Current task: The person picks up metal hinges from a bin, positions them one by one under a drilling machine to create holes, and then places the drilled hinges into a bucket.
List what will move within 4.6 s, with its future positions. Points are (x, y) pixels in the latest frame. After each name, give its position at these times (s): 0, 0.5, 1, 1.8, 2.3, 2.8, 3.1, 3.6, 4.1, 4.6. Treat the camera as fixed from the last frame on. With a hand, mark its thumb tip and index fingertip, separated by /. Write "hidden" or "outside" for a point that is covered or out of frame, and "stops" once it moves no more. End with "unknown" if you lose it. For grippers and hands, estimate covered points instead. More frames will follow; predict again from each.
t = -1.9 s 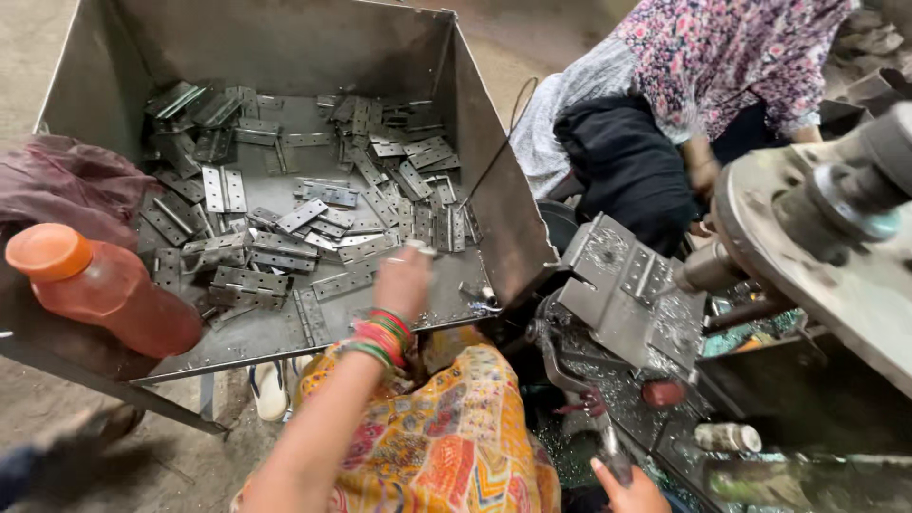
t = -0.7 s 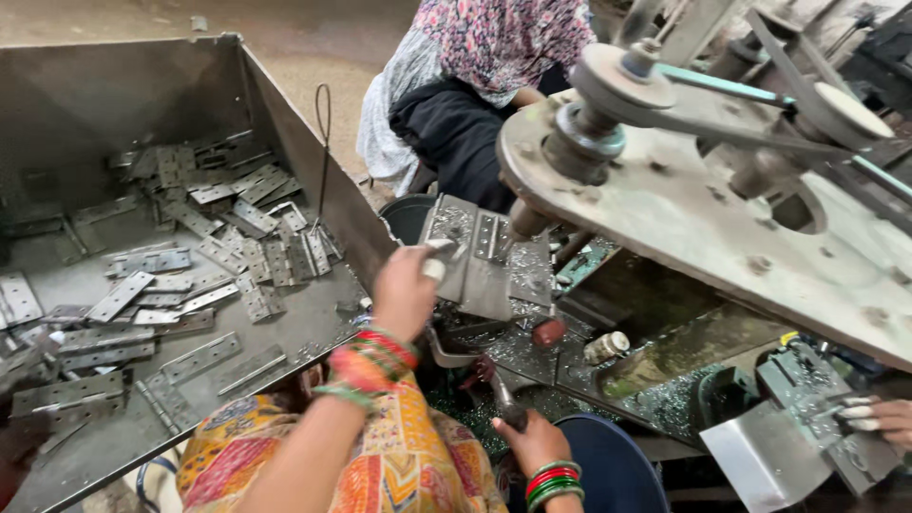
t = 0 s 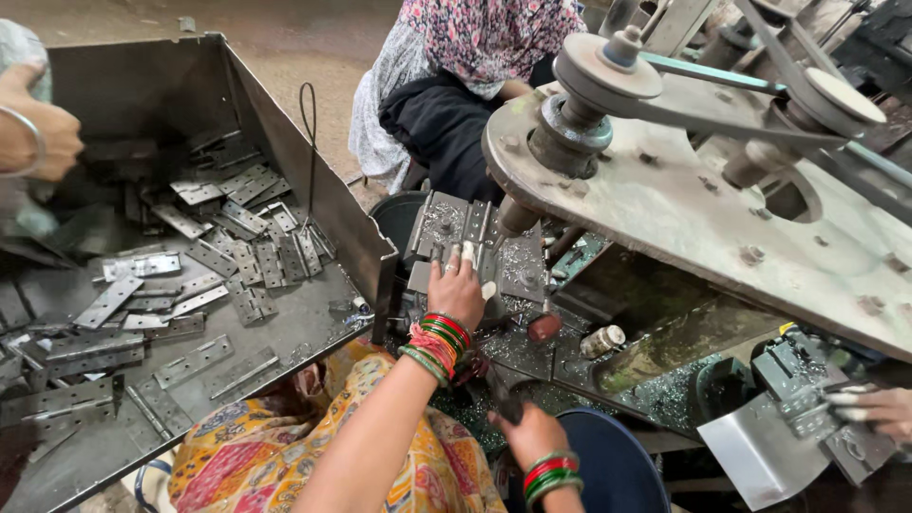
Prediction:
steel hinge: (477, 265) (481, 254) (478, 244) (479, 228) (467, 294) (473, 268) (477, 281) (476, 258) (477, 247) (478, 240)
steel hinge: (482, 224) (484, 211) (480, 201) hidden hidden hidden hidden hidden hidden hidden
drill press lever with dark grip: (506, 403) (509, 388) (505, 389) (498, 412) (503, 394) (504, 400) (504, 399) (497, 414) (493, 417) (495, 422)
left hand: (477, 288)/(470, 270) (476, 279)/(473, 269) (471, 274)/(471, 269) (471, 260)/(471, 258) (476, 330)/(483, 311) (467, 299)/(466, 286) (471, 320)/(468, 303) (471, 293)/(465, 283) (468, 284)/(466, 282) (466, 280)/(466, 275)

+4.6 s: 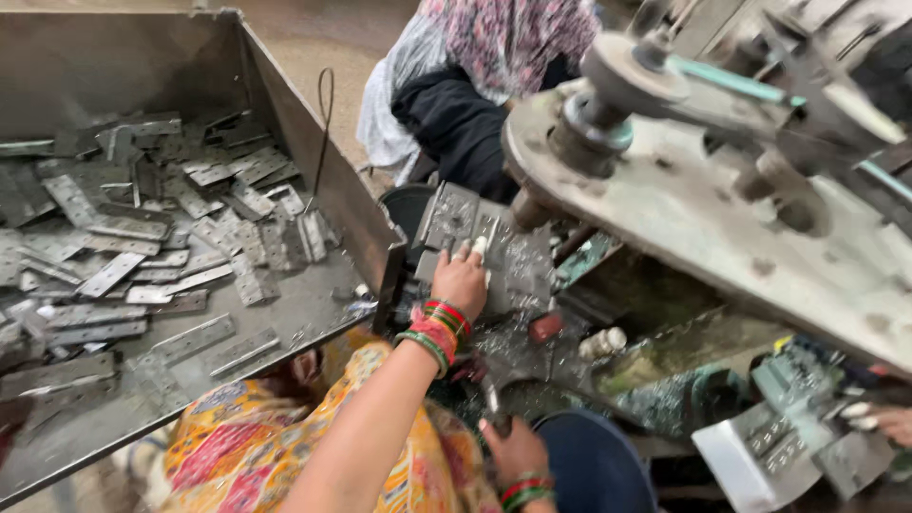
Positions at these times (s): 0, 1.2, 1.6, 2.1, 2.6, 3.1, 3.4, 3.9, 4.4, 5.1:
steel hinge: (490, 235) (491, 224) (491, 224) (491, 224) (491, 224) (491, 213) (497, 200) hidden hidden hidden
steel hinge: (192, 339) (171, 340) (187, 326) (447, 241) (486, 265) (488, 253) (495, 238) (493, 229) (492, 221) (483, 288)
drill press lever with dark grip: (497, 418) (531, 394) (527, 399) (511, 404) (511, 393) (505, 408) (499, 409) (499, 412) (494, 411) (512, 395)
left hand: (476, 274)/(476, 269) (194, 344)/(194, 328) (188, 330)/(186, 313) (427, 279)/(429, 250) (478, 300)/(475, 280) (487, 285)/(480, 276) (486, 269)/(484, 261) (481, 261)/(481, 254) (481, 257)/(481, 256) (485, 322)/(490, 302)
right hand: (482, 419)/(508, 426) (514, 403)/(532, 416) (509, 406)/(527, 420) (493, 408)/(513, 410) (494, 402)/(520, 409) (488, 409)/(506, 416) (488, 414)/(508, 423) (485, 414)/(507, 421) (481, 414)/(505, 422) (494, 402)/(515, 408)

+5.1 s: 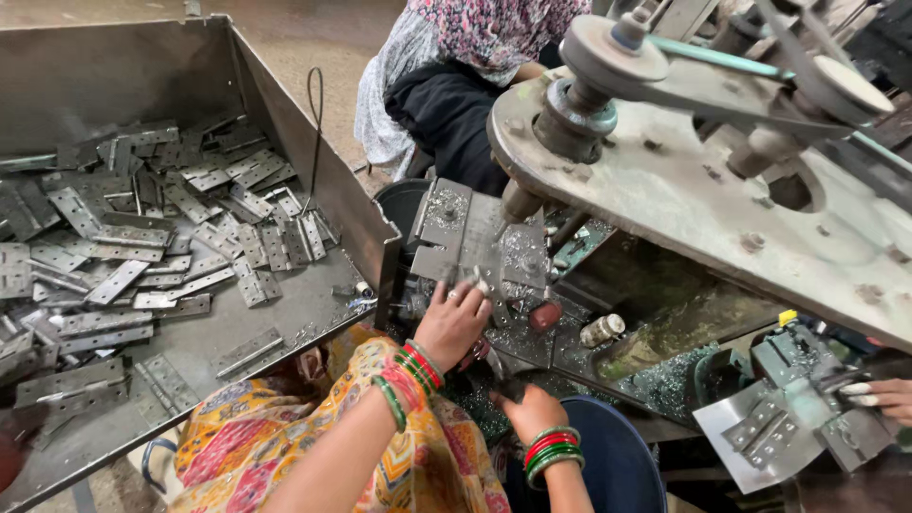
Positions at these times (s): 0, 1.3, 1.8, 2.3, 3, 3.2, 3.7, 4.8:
steel hinge: (472, 281) (478, 251) (479, 238) (482, 227) (483, 219) (490, 224) (484, 211) (479, 222)
drill press lever with dark grip: (509, 388) (499, 408) (497, 402) (497, 406) (509, 401) (517, 385) (508, 397) (525, 404)
left hand: (478, 316)/(483, 296) (474, 284)/(472, 273) (473, 269)/(472, 260) (472, 263)/(472, 259) (472, 266)/(472, 264) (484, 267)/(478, 263) (481, 253)/(478, 252) (266, 289)/(259, 271)
right hand: (491, 396)/(513, 401) (483, 413)/(503, 423) (481, 410)/(505, 412) (481, 411)/(504, 416) (490, 403)/(513, 405) (497, 399)/(520, 403) (490, 400)/(516, 401) (506, 411)/(527, 420)

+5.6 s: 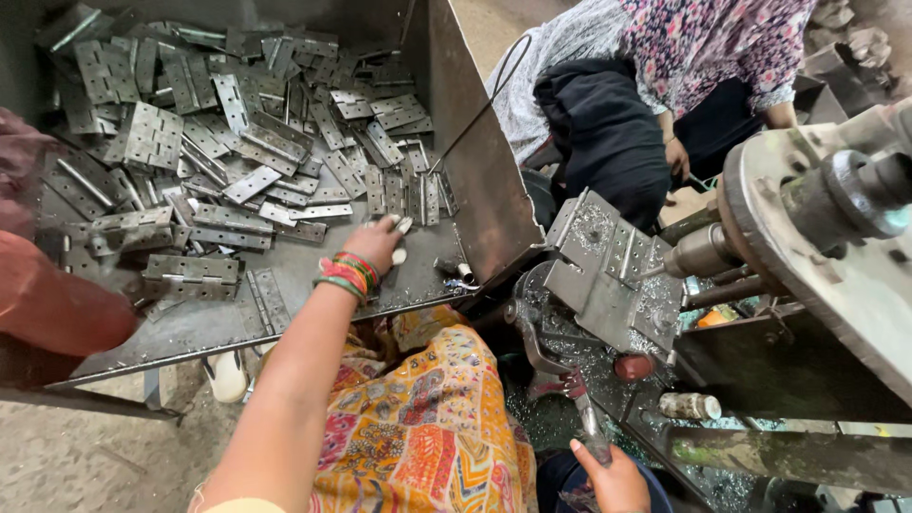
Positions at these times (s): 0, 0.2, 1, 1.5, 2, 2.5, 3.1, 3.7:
steel hinge: (626, 254) (626, 254) (626, 254) (626, 254) (631, 245) (631, 238) (636, 231) (643, 226)
steel hinge: (388, 239) (379, 243) (416, 285) (646, 304) (631, 295) (631, 283) (635, 279) (644, 271)
drill press lever with dark grip: (596, 445) (597, 442) (585, 432) (585, 429) (589, 428) (586, 420) (589, 423) (571, 436)
left hand: (393, 250)/(403, 230) (382, 256)/(388, 231) (400, 282)/(418, 269) (602, 334)/(612, 314) (595, 320)/(589, 310) (594, 305)/(591, 299) (594, 303)/(594, 300) (599, 300)/(597, 295)
right hand: (575, 443)/(586, 460) (575, 442)/(589, 458) (569, 433)/(581, 446) (567, 432)/(581, 442) (572, 431)/(591, 444) (567, 431)/(586, 443) (566, 428)/(583, 441) (557, 435)/(568, 446)

